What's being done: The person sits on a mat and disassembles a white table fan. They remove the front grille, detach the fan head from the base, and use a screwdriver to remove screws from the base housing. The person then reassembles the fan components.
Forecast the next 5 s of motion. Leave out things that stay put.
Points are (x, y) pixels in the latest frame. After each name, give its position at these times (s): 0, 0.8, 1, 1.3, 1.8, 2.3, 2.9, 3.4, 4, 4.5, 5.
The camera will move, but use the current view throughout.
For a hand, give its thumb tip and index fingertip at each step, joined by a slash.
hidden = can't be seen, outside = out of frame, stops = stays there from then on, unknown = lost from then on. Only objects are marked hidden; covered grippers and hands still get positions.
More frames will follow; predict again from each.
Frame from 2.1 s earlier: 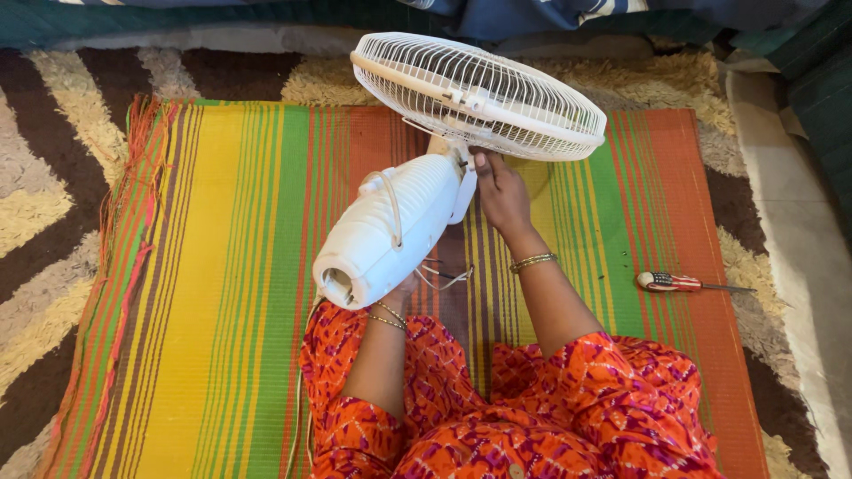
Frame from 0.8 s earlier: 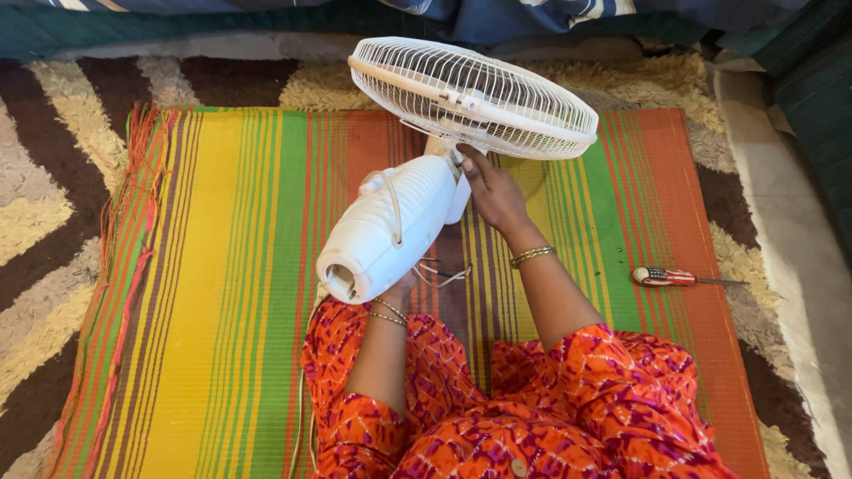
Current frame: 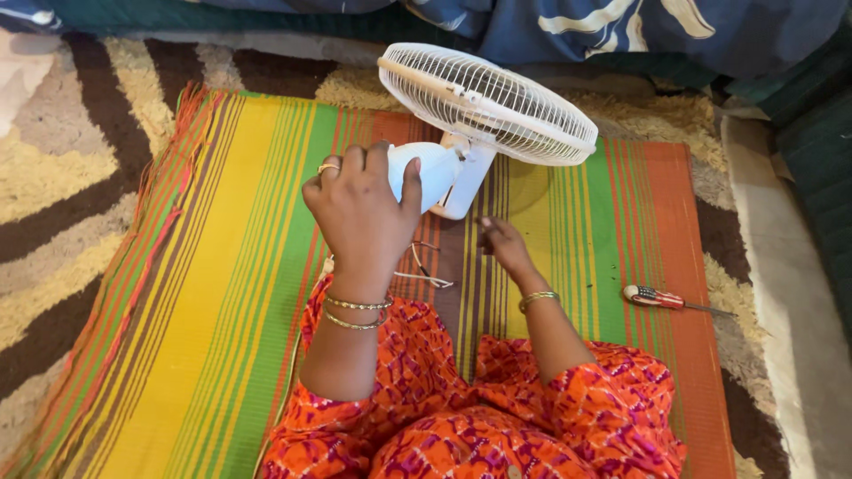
white table fan: (459, 146) (416, 198) (418, 203) (435, 202) (457, 192) (481, 163) (491, 211) (478, 217) (558, 196) (566, 187) (577, 173)
left hand: (413, 159)/(386, 144) (224, 310)/(239, 313) (221, 312)/(239, 320) (232, 306)/(246, 313) (227, 287)/(244, 292) (271, 221)/(282, 232) (236, 242)/(247, 248) (208, 234)/(222, 241) (312, 145)/(333, 159) (376, 173)/(361, 169) (399, 163)/(381, 162)
right hand: (486, 221)/(476, 222) (579, 247)/(562, 246) (604, 241)/(579, 237) (609, 226)/(568, 206) (605, 232)/(579, 211) (718, 246)/(711, 229) (654, 231)/(603, 239) (635, 225)/(603, 220) (783, 281)/(732, 248) (735, 280)/(702, 243) (738, 283)/(709, 238)

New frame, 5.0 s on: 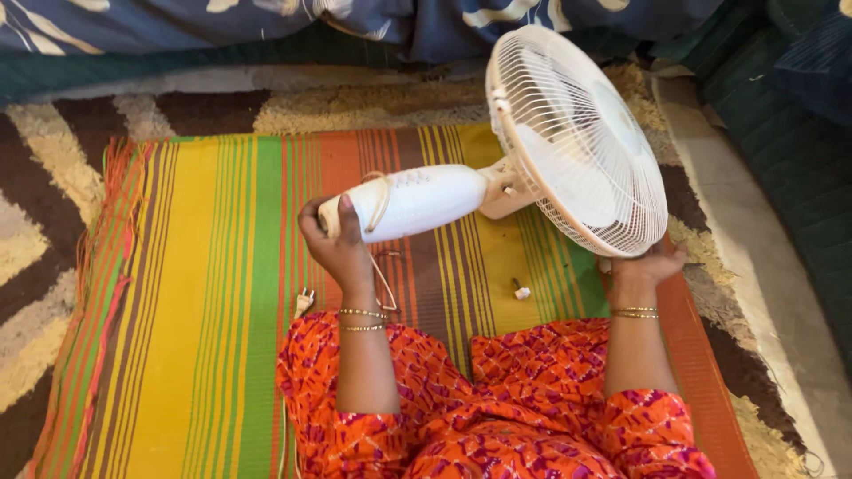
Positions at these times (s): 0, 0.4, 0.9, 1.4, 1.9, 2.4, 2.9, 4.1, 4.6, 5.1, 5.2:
white table fan: (519, 173) (517, 165) (511, 161) (503, 157) (494, 155) (488, 151) (488, 153) (500, 153) (499, 145) (504, 143) (503, 137)
left hand: (344, 198)/(325, 199) (329, 202)/(317, 201) (324, 202)/(315, 205) (309, 208)/(304, 210) (304, 210)/(301, 213) (297, 217)/(295, 218) (298, 218)/(294, 218) (326, 221)/(321, 212) (343, 215)/(336, 208) (367, 210)/(353, 199) (372, 211)/(356, 199)
right hand: (685, 245)/(651, 208) (605, 216)/(587, 205) (498, 186)/(508, 193) (502, 187)/(487, 196) (478, 180)/(499, 191) (488, 176)/(483, 197) (487, 180)/(479, 195) (484, 182)/(487, 200) (484, 171)/(496, 168) (510, 156)/(501, 164) (505, 152)/(504, 164)

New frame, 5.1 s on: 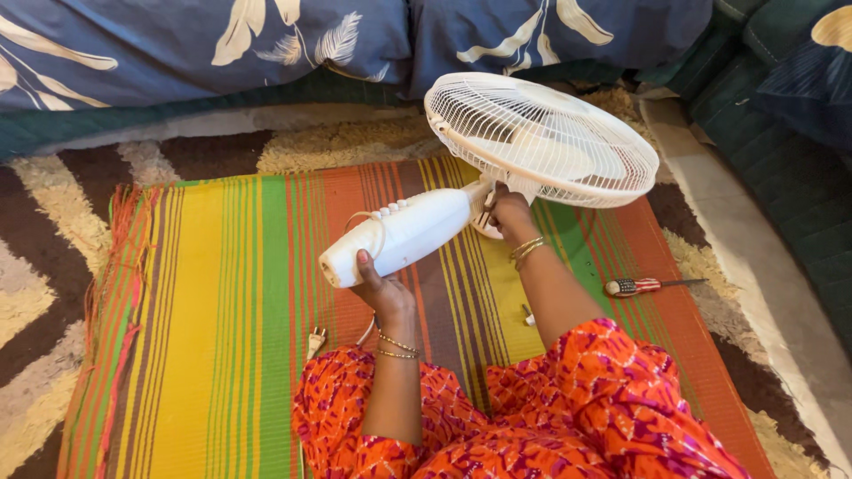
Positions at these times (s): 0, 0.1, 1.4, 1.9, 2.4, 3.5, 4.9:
white table fan: (493, 176) (491, 171) (486, 169) (490, 177) (483, 186) (522, 204) (540, 210)
left hand: (363, 252)/(348, 241) (369, 253)/(351, 240) (462, 267)/(404, 241) (539, 298)/(507, 252) (542, 307)/(523, 267) (555, 283)/(556, 242) (616, 240)/(617, 213)
right hand: (498, 186)/(490, 194) (493, 183)/(493, 194) (494, 184)/(508, 181) (506, 184)/(513, 169) (501, 184)/(503, 169) (509, 311)/(521, 299) (485, 331)/(488, 313)

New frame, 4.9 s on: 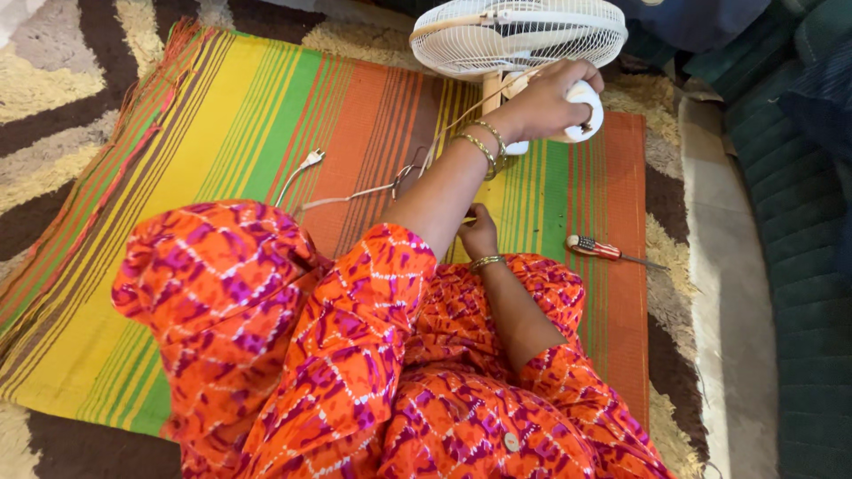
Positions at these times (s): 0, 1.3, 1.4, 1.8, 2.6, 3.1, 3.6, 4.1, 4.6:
white table fan: (526, 67) (492, 82) (491, 76) (482, 48) (467, 25) stops
white knob screw: hidden (517, 184) (506, 165) (437, 54) (444, 46) (458, 74) (461, 76) (462, 79) (463, 85)
left hand: (585, 116)/(595, 91) (538, 131)/(546, 105) (530, 124)/(538, 98) (489, 107)/(497, 83) (466, 130)/(474, 87) (461, 134)/(468, 90) stops
right hand: (455, 222)/(464, 209) (580, 177)/(584, 173) (572, 171)/(575, 166) (506, 151)/(524, 138) (486, 168)/(509, 157) (499, 177)/(500, 166) (522, 176)/(509, 168) (501, 183)/(511, 165) (503, 181)/(489, 176)

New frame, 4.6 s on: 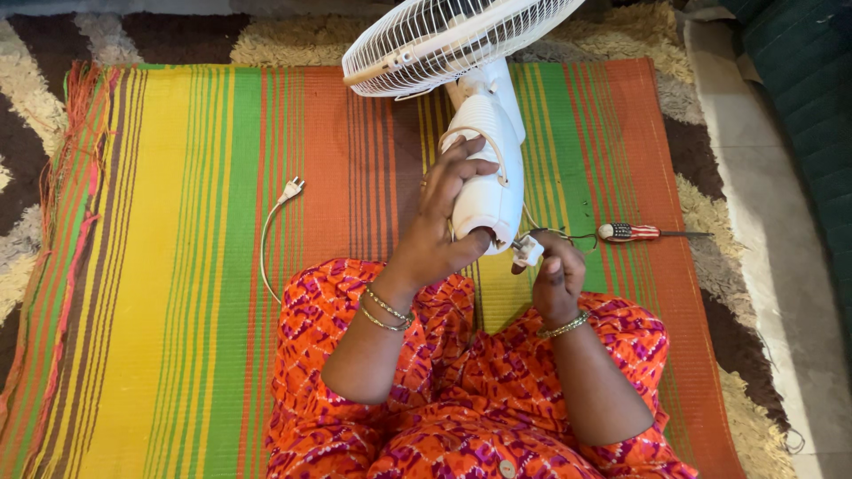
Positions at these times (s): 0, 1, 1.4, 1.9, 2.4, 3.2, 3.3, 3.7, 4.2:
right hand: (552, 264)/(524, 243) (532, 257)/(514, 238) (540, 255)/(521, 239) (531, 266)/(521, 235) (520, 273)/(531, 239) (540, 261)/(526, 237) (538, 274)/(534, 238) (600, 271)/(536, 242) (612, 259)/(535, 245)

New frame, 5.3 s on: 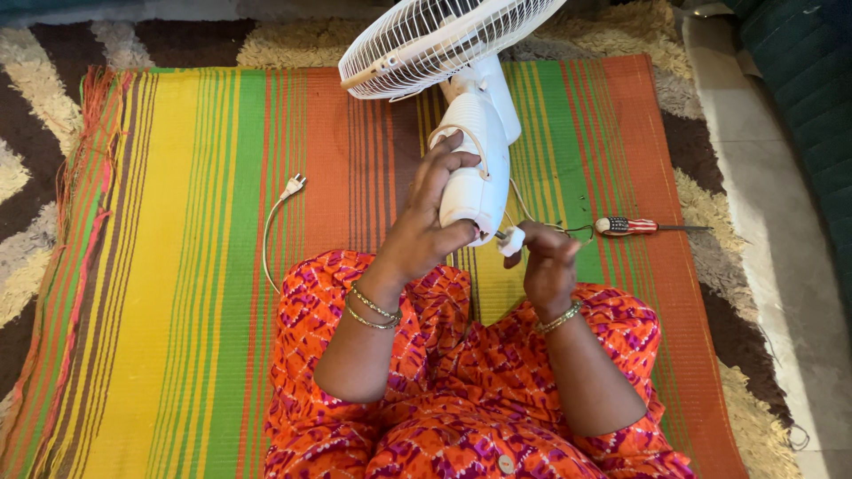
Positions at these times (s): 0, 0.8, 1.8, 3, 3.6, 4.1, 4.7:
left hand: (475, 232)/(474, 167) (473, 231)/(475, 166) (474, 230)/(473, 167) (471, 232)/(469, 167) (472, 230)/(467, 158) (470, 232)/(441, 164) (474, 239)/(448, 164)
right hand: (577, 247)/(513, 232) (581, 268)/(542, 217) (520, 255)/(524, 227) (533, 246)/(517, 228) (509, 254)/(520, 225) (507, 245)/(516, 219) (504, 236)/(525, 224)

